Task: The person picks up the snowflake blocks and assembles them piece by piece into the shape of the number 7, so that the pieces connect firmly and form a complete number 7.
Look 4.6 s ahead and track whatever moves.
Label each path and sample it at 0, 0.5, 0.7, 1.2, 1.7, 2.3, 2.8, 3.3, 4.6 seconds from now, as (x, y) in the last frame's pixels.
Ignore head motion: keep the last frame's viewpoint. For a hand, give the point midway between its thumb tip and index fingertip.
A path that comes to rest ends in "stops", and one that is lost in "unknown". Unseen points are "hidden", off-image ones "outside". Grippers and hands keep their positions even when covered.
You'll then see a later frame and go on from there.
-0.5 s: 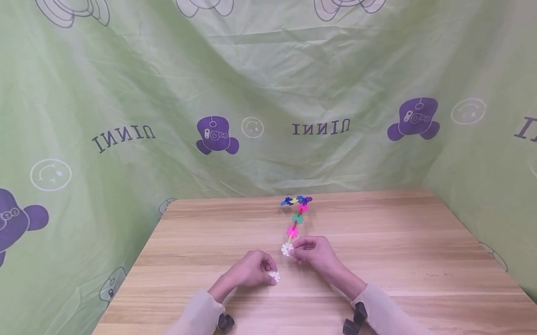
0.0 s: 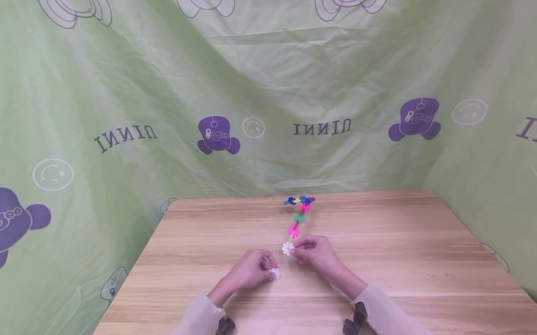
multicolored snowflake block chain: (300, 219) (300, 218) (300, 218) (303, 217) (304, 219) (308, 221) (303, 217) (298, 217) (285, 237)
white snowflake block: (275, 273) (279, 259) (281, 257) (282, 250) (284, 251) (284, 249) (283, 250) (285, 256) (289, 285)
left hand: (276, 278) (278, 266) (280, 264) (282, 260) (283, 260) (282, 258) (283, 259) (271, 240) (257, 225)
right hand: (292, 252) (290, 252) (290, 251) (289, 251) (290, 252) (290, 251) (289, 251) (290, 253) (290, 277)

